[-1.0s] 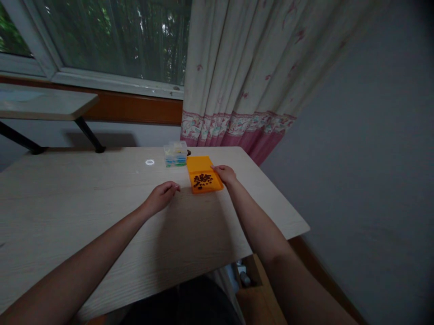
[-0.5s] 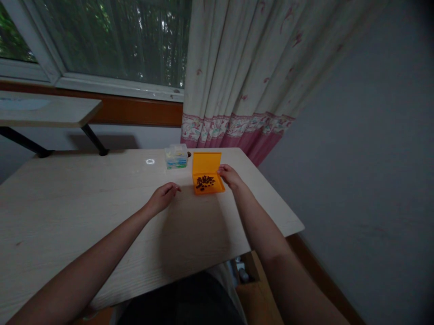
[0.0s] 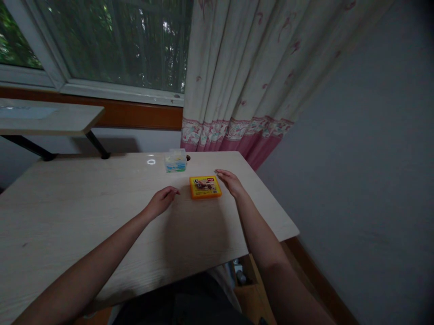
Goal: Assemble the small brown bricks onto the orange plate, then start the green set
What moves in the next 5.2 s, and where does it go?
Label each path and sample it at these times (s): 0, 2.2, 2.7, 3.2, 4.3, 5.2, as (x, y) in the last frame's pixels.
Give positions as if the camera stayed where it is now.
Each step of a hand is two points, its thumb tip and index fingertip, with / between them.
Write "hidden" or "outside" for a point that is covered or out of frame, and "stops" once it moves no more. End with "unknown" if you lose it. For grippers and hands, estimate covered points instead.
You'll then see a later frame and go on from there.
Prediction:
orange plastic box: (205, 187) (205, 187) (214, 180) stops
small clear box for yellow bricks: (177, 153) (209, 164) (220, 161) stops
clear box for pale yellow bricks: (175, 158) (208, 169) (218, 167) stops
clear box for blue bricks: (176, 164) (207, 174) (217, 172) (220, 171) stops
clear box of green bricks: (176, 169) (208, 179) (217, 176) stops
left hand: (176, 191)/(178, 194) (201, 180)/(200, 163) (212, 178)/(209, 159) (206, 166)/(201, 153) (160, 226)/(160, 201) unknown
right hand: (220, 175)/(217, 171) (222, 165)/(220, 160) (236, 160)/(226, 158) (254, 160)/(242, 155) (190, 221)/(190, 196) unknown

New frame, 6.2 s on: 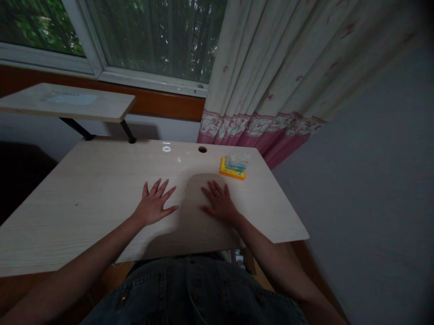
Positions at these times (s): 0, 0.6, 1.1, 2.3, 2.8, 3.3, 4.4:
orange plastic box: (231, 172) (231, 172) (231, 172) hidden hidden (196, 189) (191, 191)
small clear box for yellow bricks: (239, 157) (239, 157) (239, 157) hidden hidden (204, 170) (177, 194)
clear box for pale yellow bricks: (237, 162) (237, 162) (237, 162) hidden hidden (201, 175) (199, 174)
clear box for blue bricks: (236, 166) (236, 166) (236, 166) hidden hidden (200, 180) (201, 178)
clear box of green bricks: (235, 170) (235, 170) (235, 170) hidden hidden (198, 185) hidden

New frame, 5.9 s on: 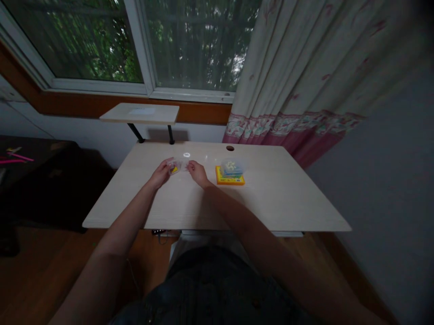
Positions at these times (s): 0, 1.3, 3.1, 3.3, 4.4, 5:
small clear box for yellow bricks: (175, 167) (178, 169) (173, 156) stops
clear box for pale yellow bricks: (232, 167) (232, 167) (232, 167) (231, 166) (210, 182) (211, 194)
left hand: (172, 165)/(173, 159) (173, 172)/(175, 165) (166, 160)/(162, 161) (167, 160)/(162, 162) (214, 191)/(211, 173) (215, 199)/(206, 183)
right hand: (188, 165)/(186, 164) (190, 171)/(187, 163) (239, 173)/(238, 155) (237, 176)/(234, 160) (220, 193)/(216, 179) (222, 200)/(214, 194)

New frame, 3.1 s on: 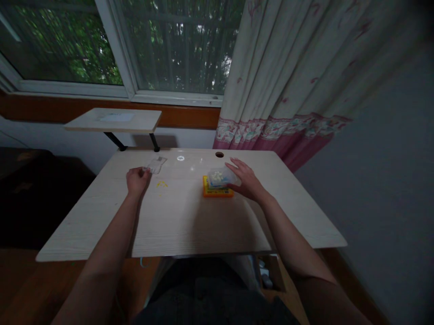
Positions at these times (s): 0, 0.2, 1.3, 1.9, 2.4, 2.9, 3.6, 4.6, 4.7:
clear box for pale yellow bricks: (218, 177) (219, 176) (194, 198) (195, 210) (196, 219) (201, 224) (196, 222) (193, 217) (188, 215)
pale yellow bricks: (217, 177) (217, 176) hidden hidden (196, 219) (205, 224) (198, 215) (195, 209) (190, 209)
left hand: (149, 170)/(145, 171) (150, 171)/(145, 172) (198, 208)/(195, 185) (198, 218)/(189, 198) (196, 231)/(188, 205) (185, 233)/(183, 205) (173, 236)/(181, 215) (177, 235)/(180, 208) (172, 227)/(176, 205)
right hand: (227, 184)/(226, 165) (225, 187)/(222, 169) (205, 209)/(199, 194) (208, 216)/(199, 210) (205, 220)/(199, 211) (198, 203)/(192, 198) (198, 188)/(194, 189) (195, 181)/(191, 183) (194, 181)/(192, 181)

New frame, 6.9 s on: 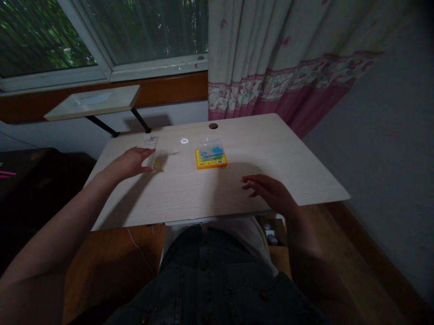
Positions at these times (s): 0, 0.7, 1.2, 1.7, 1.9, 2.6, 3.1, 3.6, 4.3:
clear box for pale yellow bricks: (155, 160) (132, 143) (123, 151) (129, 148) (136, 146) (141, 140) stops
clear box for blue bricks: (212, 150) (212, 150) (212, 150) (212, 150) (212, 150) (210, 151) (197, 153) (175, 175) (192, 187)
blue bricks: (216, 151) (216, 151) (216, 151) (216, 151) (216, 151) (215, 151) (201, 154) (177, 176) (196, 189)
left hand: (154, 171)/(156, 152) (128, 153)/(115, 134) (121, 154)/(113, 151) (137, 153)/(127, 153) (143, 153)/(132, 154) (140, 153)/(136, 154) (164, 156)/(159, 143) (181, 179)/(176, 168) (188, 194)/(188, 178)
right hand: (252, 185)/(242, 179) (250, 183)/(241, 179) (241, 180)/(234, 176) (232, 176)/(226, 175) (230, 176)/(224, 175) (215, 158)/(212, 141) (196, 159)/(190, 147) (187, 179)/(175, 173) (195, 179)/(190, 176)

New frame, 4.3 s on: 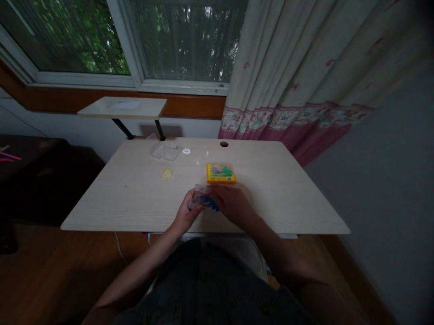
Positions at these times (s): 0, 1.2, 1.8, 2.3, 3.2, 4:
clear box for blue bricks: (205, 200) (151, 174) (163, 166) (170, 166) (164, 165) (156, 149)
blue bricks: (208, 202) (153, 172) (163, 170) (167, 171) (172, 176) (172, 176)
left hand: (201, 207)/(200, 190) (152, 175)/(142, 168) (162, 172)/(154, 161) (167, 175)/(163, 160) (166, 177)/(159, 161) (156, 151)/(146, 150)
right hand: (211, 193)/(205, 189) (242, 200)/(233, 199) (236, 204)/(227, 203) stops

